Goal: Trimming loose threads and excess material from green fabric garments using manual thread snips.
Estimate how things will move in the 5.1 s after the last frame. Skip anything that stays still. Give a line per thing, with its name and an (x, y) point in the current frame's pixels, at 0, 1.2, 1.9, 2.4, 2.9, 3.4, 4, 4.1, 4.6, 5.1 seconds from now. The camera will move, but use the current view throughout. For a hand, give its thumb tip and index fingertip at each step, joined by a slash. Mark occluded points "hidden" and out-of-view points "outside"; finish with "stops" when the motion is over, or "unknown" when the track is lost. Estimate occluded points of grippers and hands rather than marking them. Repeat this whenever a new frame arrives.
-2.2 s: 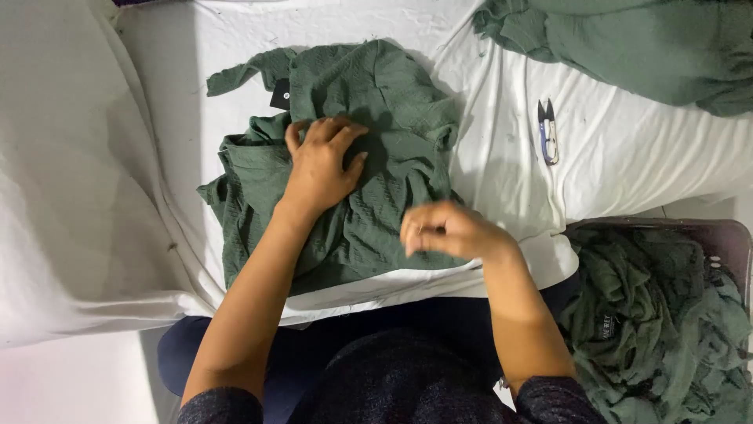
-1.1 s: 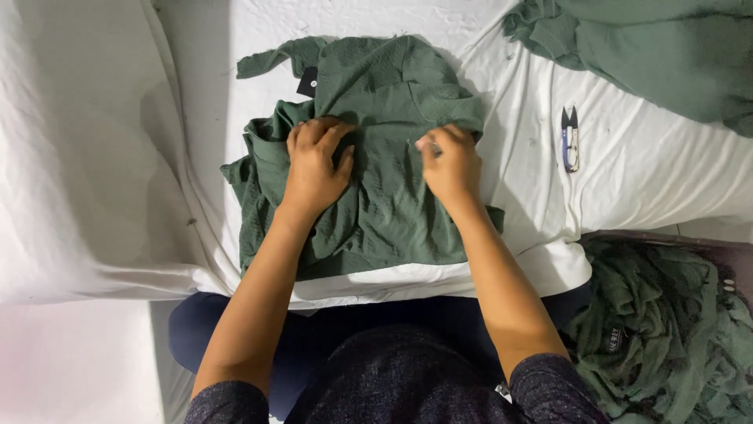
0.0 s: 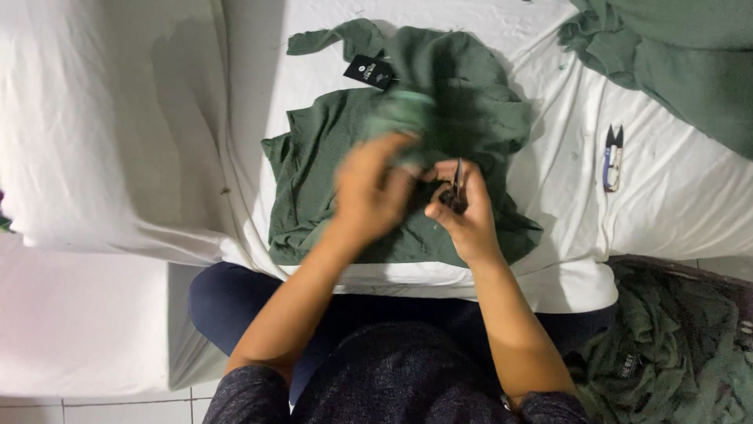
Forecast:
green garment with hang tag: (400, 147) (411, 165) (463, 118) (416, 135) (416, 129) (455, 97) (433, 134) (425, 130) (427, 130) (361, 140)
small black-handled scissors: (456, 188) (520, 150) (604, 73) (448, 171) (473, 132) (505, 147) (535, 161) (539, 167) (559, 170) (488, 160)
left hand: (412, 167)/(413, 140) (372, 168)/(369, 144) (353, 9)/(362, 11) (378, 210)/(360, 186) (416, 232)/(421, 200) (370, 144)/(357, 87) (383, 239)/(386, 216) (364, 192)/(360, 175) (295, 80)/(305, 86) (322, 118)/(288, 86)
right hand: (423, 205)/(440, 166) (471, 147)/(526, 114) (602, 45)/(606, 8) (426, 186)/(449, 163) (427, 150)/(441, 140) unknown

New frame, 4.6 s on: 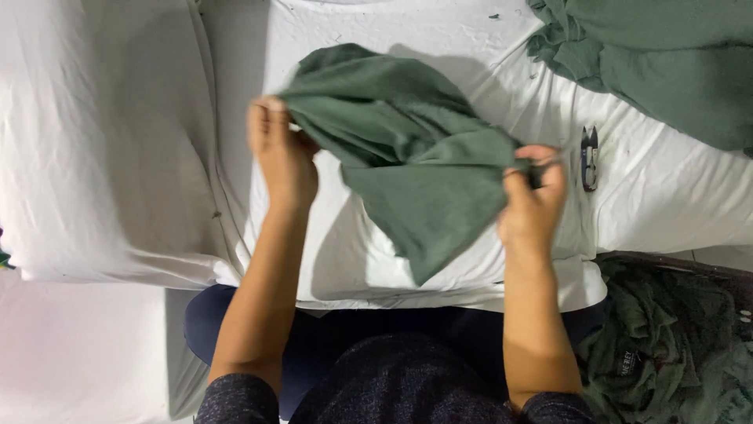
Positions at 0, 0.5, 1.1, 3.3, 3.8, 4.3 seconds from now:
green garment with hang tag: (406, 141) (345, 155) (364, 156) (364, 101) (362, 131) (360, 132)
small black-handled scissors: (535, 171) (468, 166) (499, 136) hidden (485, 153) (457, 165)
left hand: (277, 103)/(288, 108) (306, 136)/(271, 109) (253, 121)/(252, 108) outside/(115, 13) (325, 181)/(311, 146) (333, 205)/(319, 161)
right hand: (503, 174)/(512, 156) (445, 166)/(464, 149) (478, 145)/(480, 134) unknown

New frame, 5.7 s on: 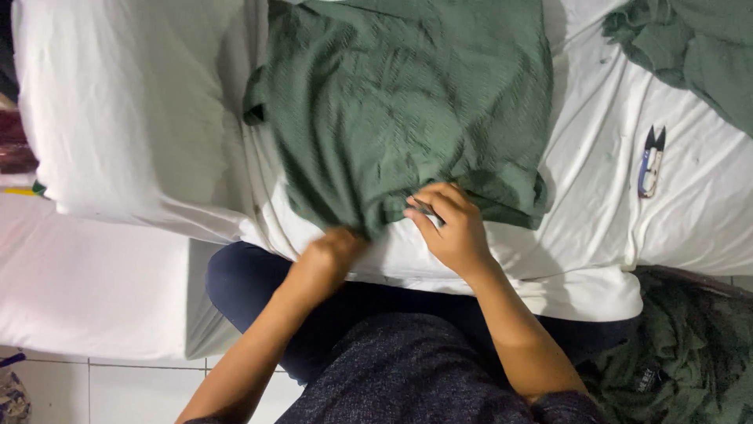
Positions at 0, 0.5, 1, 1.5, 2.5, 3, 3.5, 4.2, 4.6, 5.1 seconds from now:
green garment with hang tag: (406, 106) (413, 112) (413, 113) (410, 115) (411, 110) (397, 126) outside (409, 104) (408, 106) (331, 86)
small black-handled scissors: (426, 211) (349, 180) (350, 174) (435, 213) (413, 170) (527, 34) (527, 83) (528, 155) (528, 108) (522, 85)
left hand: (357, 248)/(356, 247) (314, 182)/(287, 158) (309, 163)/(298, 144) (311, 172)/(313, 169) (368, 142)/(368, 112) (319, 70)/(313, 73) outside (350, 169)/(348, 156) (399, 184)/(361, 97) (323, 93)/(264, 42)
right hand: (408, 210)/(411, 205) (342, 182)/(347, 179) (333, 182)/(340, 169) (409, 210)/(415, 213) (401, 163)/(405, 169) (501, 61)/(526, 48) unknown

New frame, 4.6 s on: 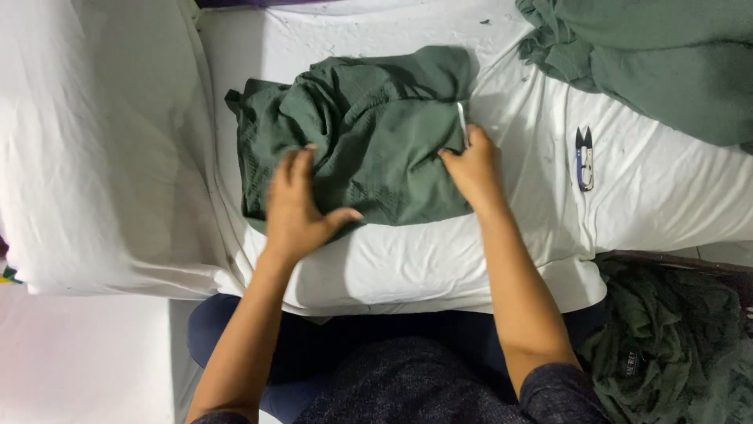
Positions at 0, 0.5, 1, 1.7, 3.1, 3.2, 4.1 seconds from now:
green garment with hang tag: (359, 141) (281, 136) (271, 121) (271, 121) (332, 137) (340, 152) (352, 161)
small black-handled scissors: (464, 127) (454, 109) (429, 150) (398, 65) (510, 94) (488, 126) (463, 93)
left hand: (358, 213)/(308, 141) (274, 143)/(212, 108) (347, 111)/(353, 91) (417, 256)/(399, 252) (214, 172)/(175, 129) (230, 169)/(197, 132) (313, 195)/(307, 193)
right hand: (434, 151)/(456, 130) (440, 121)/(441, 110) (414, 156)/(416, 166) (391, 75)/(390, 70) (459, 97)/(466, 79) (454, 123)/(460, 111) (441, 100)/(450, 101)

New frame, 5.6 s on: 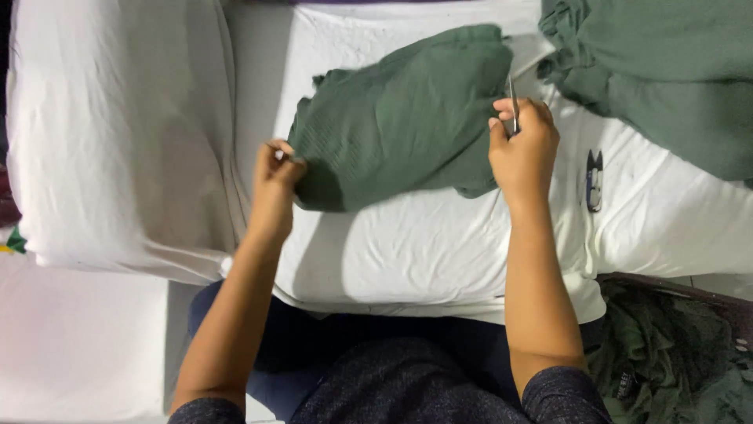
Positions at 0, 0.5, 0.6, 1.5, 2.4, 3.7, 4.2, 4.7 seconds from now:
green garment with hang tag: (400, 124) (397, 136) (396, 134) (400, 145) (418, 92) (392, 198) (390, 204) (387, 194)
small black-handled scissors: (513, 108) (384, 161) (378, 164) (502, 157) (556, 113) (450, 115) (486, 155) (472, 174)
left hand: (298, 155)/(289, 150) (319, 175)/(303, 156) (318, 176)/(303, 156) (335, 131)/(331, 137) (286, 151)/(294, 140) (343, 175)/(350, 160) (437, 180)/(439, 177) (411, 189)/(421, 172)
right hand: (490, 120)/(496, 108) (377, 168)/(379, 157) (374, 166)/(376, 159) (476, 158)/(479, 155) (513, 120)/(535, 106) (446, 124)/(449, 134) (449, 160)/(448, 159) (471, 189)/(462, 179)

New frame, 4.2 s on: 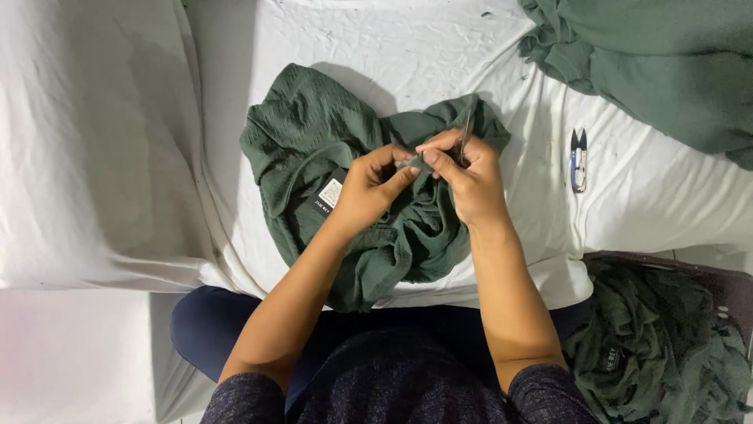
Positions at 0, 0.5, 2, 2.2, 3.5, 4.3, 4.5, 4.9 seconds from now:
green garment with hang tag: (371, 194) (367, 184) (358, 179) (364, 187) (379, 168) (379, 168) (380, 173) (384, 168)
small black-handled scissors: (465, 139) (452, 159) (465, 179) (444, 170) (425, 176) (438, 178) (465, 173) (475, 280)
left hand: (417, 167)/(418, 163) (391, 178)/(399, 159) (415, 218)/(434, 204) (333, 185)/(332, 156) (389, 271)/(401, 223) (345, 232)/(357, 214) (355, 246)/(366, 221) (357, 199)/(336, 161)
right hand: (428, 145)/(427, 145) (452, 175)/(442, 165) (435, 190)/(467, 171) (418, 186)/(458, 165) (402, 190)/(432, 173) (421, 186)/(444, 169) (440, 178)/(465, 166) (460, 300)/(451, 271)

